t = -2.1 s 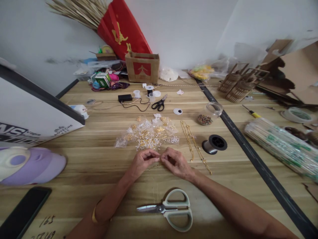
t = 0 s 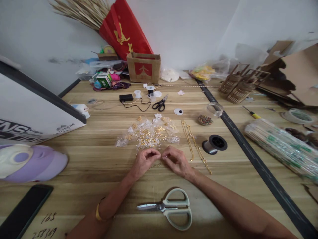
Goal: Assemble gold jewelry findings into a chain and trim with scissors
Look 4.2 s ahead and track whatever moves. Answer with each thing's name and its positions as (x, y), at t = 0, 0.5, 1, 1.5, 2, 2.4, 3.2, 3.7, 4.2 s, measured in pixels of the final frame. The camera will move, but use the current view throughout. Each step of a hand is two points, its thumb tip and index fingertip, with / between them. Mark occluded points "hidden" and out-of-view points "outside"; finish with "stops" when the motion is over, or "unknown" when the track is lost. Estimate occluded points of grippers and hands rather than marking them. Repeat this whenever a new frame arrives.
left hand: (160, 156)/(160, 157) (160, 153)/(160, 155) (163, 149)/(164, 150) (163, 142)/(165, 143) (165, 140)/(165, 143) (166, 140)/(165, 144) (157, 153)/(156, 152) (158, 157)/(157, 155) (158, 159)/(158, 156)
right hand: (163, 158)/(162, 159) (167, 154)/(164, 153) (166, 152)/(165, 152) (167, 152)/(166, 153) (167, 152)/(167, 154) (166, 152)/(166, 155) (165, 155)/(165, 157) (163, 158)/(162, 159) (164, 158)/(163, 160)

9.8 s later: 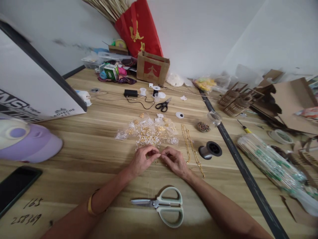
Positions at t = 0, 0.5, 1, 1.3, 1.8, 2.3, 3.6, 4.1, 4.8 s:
left hand: (159, 154)/(159, 155) (160, 154)/(159, 158) (159, 154)/(158, 157) (161, 149)/(161, 152) (166, 135)/(167, 137) (167, 135)/(167, 138) (159, 149)/(157, 148) (159, 155)/(158, 153) (159, 156)/(159, 156)

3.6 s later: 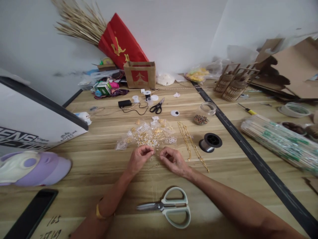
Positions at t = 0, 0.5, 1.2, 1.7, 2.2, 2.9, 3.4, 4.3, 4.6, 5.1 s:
left hand: (155, 152)/(154, 152) (156, 158)/(155, 157) (156, 159)/(156, 159) (156, 159)/(156, 159) (157, 159)/(156, 160) stops
right hand: (161, 157)/(161, 160) (159, 159)/(161, 161) (158, 161)/(160, 163) (159, 162)/(161, 164) (159, 162)/(160, 163) (159, 160)/(160, 163) (158, 161)/(160, 163) (158, 161)/(160, 164) (162, 155)/(161, 161) (156, 164)/(158, 159)

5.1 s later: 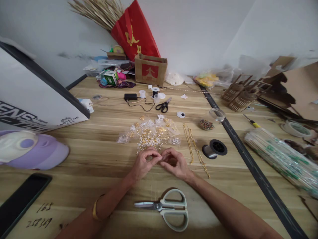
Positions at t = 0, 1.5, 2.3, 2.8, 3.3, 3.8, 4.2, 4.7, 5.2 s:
left hand: (163, 158)/(162, 161) (161, 157)/(159, 160) (160, 157)/(159, 160) (154, 147)/(156, 148) (155, 147)/(156, 149) (157, 146)/(156, 150) (157, 146)/(156, 149) (155, 154)/(156, 155) (155, 155)/(156, 156)
right hand: (161, 163)/(162, 158) (161, 160)/(162, 162) (161, 160)/(161, 160) (166, 153)/(165, 156) (167, 153)/(166, 154) (166, 153)/(166, 155) (167, 153)/(166, 154) (165, 156)/(164, 159) (164, 158)/(164, 160)

